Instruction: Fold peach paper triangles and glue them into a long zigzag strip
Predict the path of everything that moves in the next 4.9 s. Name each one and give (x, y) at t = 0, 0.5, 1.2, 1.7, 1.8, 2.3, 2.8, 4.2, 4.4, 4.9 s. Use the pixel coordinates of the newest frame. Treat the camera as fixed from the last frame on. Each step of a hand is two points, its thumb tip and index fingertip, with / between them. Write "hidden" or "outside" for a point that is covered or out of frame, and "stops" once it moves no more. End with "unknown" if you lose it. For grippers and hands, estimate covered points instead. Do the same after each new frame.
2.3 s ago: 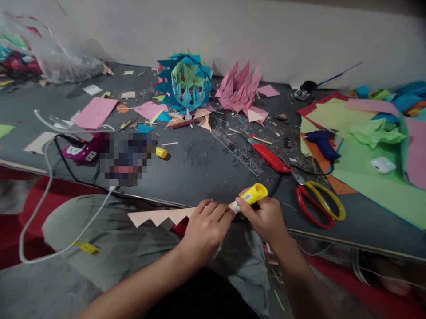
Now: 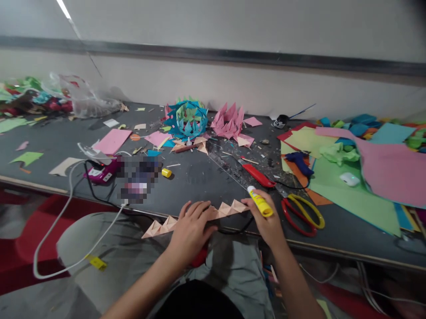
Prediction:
peach zigzag paper strip: (196, 217) (203, 217) (195, 209) (195, 209) (197, 209) (196, 210) (196, 209) (192, 206) (190, 205) (182, 205)
yellow glue stick: (260, 202) (262, 216) (249, 216) (249, 220) (261, 221) (250, 212) (253, 206) (252, 198) (247, 198) (250, 172)
left hand: (213, 221)/(216, 211) (205, 222)/(214, 218) (200, 215)/(207, 210) (239, 226)/(243, 217) (239, 225)/(242, 218) (238, 226)/(242, 219) (238, 223)/(241, 219) (231, 204)/(233, 201) (232, 203)/(232, 202) (228, 205)/(230, 202)
right hand: (249, 203)/(252, 192) (246, 221)/(251, 206) (241, 218)/(237, 207) (245, 222)/(238, 211) (252, 220)/(250, 208) (242, 214)/(244, 215) (244, 212)/(250, 217) (242, 201)/(244, 203) (237, 202)/(244, 206) (246, 188)/(242, 166)

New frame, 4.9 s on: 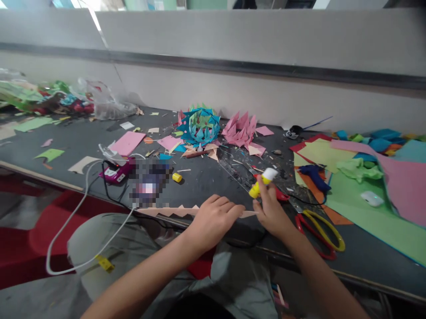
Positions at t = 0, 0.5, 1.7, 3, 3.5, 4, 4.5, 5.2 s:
peach zigzag paper strip: (193, 212) (188, 213) (188, 213) (197, 216) (199, 218) stops
yellow glue stick: (263, 183) (247, 186) (249, 191) stops
folded peach paper triangle: (253, 151) (253, 151) (264, 148) (253, 220) stops
left hand: (241, 216)/(242, 212) (233, 224)/(233, 223) (231, 219)/(234, 221) (242, 220)/(242, 224) (245, 228)/(246, 228) (248, 229)/(248, 229) (247, 230)/(248, 230) (245, 235)/(249, 234)
right hand: (257, 199)/(255, 176) (248, 196)/(236, 195) (265, 149)/(260, 146) (259, 230)/(251, 217) (260, 223)/(258, 226) (257, 219)/(254, 222) (255, 218)/(256, 223) (253, 218)/(255, 224)

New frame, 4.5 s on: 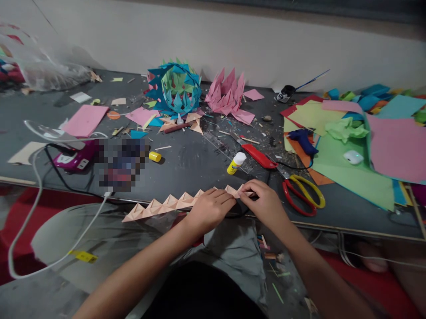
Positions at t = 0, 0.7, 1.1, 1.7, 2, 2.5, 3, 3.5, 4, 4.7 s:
peach zigzag paper strip: (184, 201) (185, 200) (186, 200) (187, 201) (186, 203) (185, 204) (169, 194) (165, 194) (160, 203) (160, 192)
black smartphone: (123, 165) (123, 165) (123, 165) (123, 165) (123, 165) (123, 165) (123, 165) (127, 155) (129, 159) (117, 153)
left hand: (233, 204)/(234, 204) (231, 209)/(235, 207) (242, 216)/(237, 195) (244, 220)/(237, 196) (240, 229)/(245, 211) (161, 213)/(167, 219) (135, 194)/(144, 201) (145, 176)/(138, 164) (138, 161)/(106, 148) (126, 158)/(107, 148)
right hand: (241, 191)/(242, 196) (239, 191)/(241, 197) (240, 190)/(241, 192) (244, 208)/(239, 192) (243, 205)/(238, 192) (237, 201)/(240, 202) (225, 209)/(222, 209) (222, 219)/(213, 220) (221, 220)/(212, 222) (216, 209)/(208, 209)

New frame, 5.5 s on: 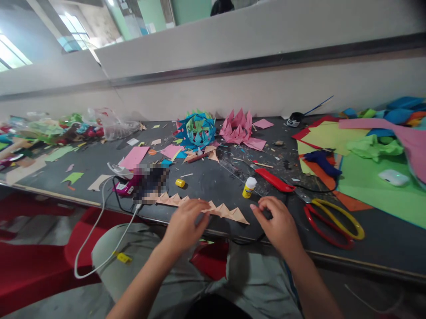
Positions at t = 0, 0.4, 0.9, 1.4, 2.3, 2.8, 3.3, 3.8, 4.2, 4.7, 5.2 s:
yellow glue stick: (249, 188) (246, 184) (259, 209) (247, 211) (248, 211) (275, 181) (257, 193) (249, 190) stops
folded peach paper triangle: (191, 156) (191, 156) (191, 156) (191, 156) (191, 156) (191, 156) (189, 156) (186, 153) (212, 185) (253, 218) (253, 219)
left hand: (207, 211)/(211, 211) (236, 220)/(240, 219) (238, 223)/(238, 223) (238, 223)/(235, 225) (238, 223)/(235, 224) (241, 226)/(240, 225) (189, 154)/(187, 157) (185, 155)/(183, 157) (209, 186)/(209, 190) (248, 224)/(249, 219) (242, 222)/(242, 222)
right hand: (253, 206)/(260, 213) (254, 199)/(237, 193) (252, 207)/(254, 211) (239, 211)/(245, 215) (240, 212)/(247, 215) (261, 197)/(268, 176) (249, 208)/(244, 192) (241, 209)/(239, 195) (262, 230)/(258, 215) (259, 222)/(259, 226) (258, 220)/(257, 227)

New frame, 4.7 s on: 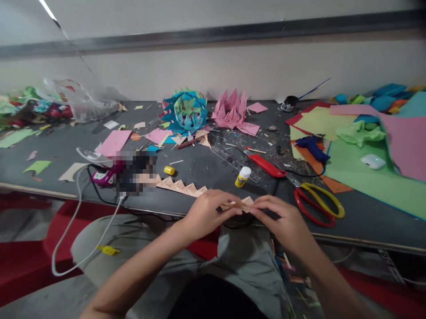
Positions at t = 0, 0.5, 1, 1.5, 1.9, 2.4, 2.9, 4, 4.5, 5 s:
peach zigzag paper strip: (188, 189) (188, 189) (189, 188) (191, 189) (192, 187) (192, 188) (194, 192) (166, 194) stops
left hand: (240, 211)/(242, 206) (234, 210)/(233, 209) (233, 204)/(233, 206) (233, 202)/(233, 204) (236, 206)/(236, 206) (240, 228)/(239, 208) (191, 199)/(199, 188) (206, 219)/(212, 207) unknown
right hand: (252, 209)/(251, 213) (250, 207)/(248, 213) (243, 205)/(247, 212) (244, 205)/(241, 207) (245, 207)/(240, 206) (245, 221)/(238, 210) (244, 218)/(237, 212) (256, 201)/(248, 198) (255, 209)/(244, 206) (242, 211)/(232, 207)

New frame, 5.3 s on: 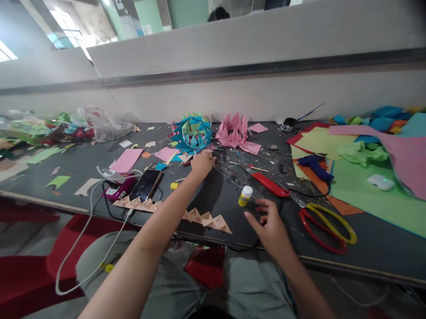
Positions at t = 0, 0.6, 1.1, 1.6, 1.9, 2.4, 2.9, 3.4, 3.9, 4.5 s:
yellow glue stick: (245, 196) (272, 201) (272, 216) (231, 217) (232, 219) (257, 209) (246, 186) stops
folded peach paper triangle: (212, 159) (245, 210) (238, 212) (238, 212) (238, 212) (238, 212) (238, 212) (234, 212) (229, 223) (229, 225)
left hand: (214, 158)/(210, 161) (234, 210)/(231, 211) (218, 228)/(220, 230) (218, 229)/(218, 230) (221, 230)/(218, 229) (223, 231)/(220, 228) (223, 230)/(220, 230) (223, 228)/(221, 229) stops
right hand: (248, 210)/(254, 200) (266, 211)/(271, 194) (258, 223)/(257, 212) (225, 224)/(229, 224) (225, 224)/(227, 223) (247, 213)/(244, 204) (244, 201)/(237, 187) (245, 215)/(243, 210) (238, 224)/(235, 225) (235, 227)/(230, 229)

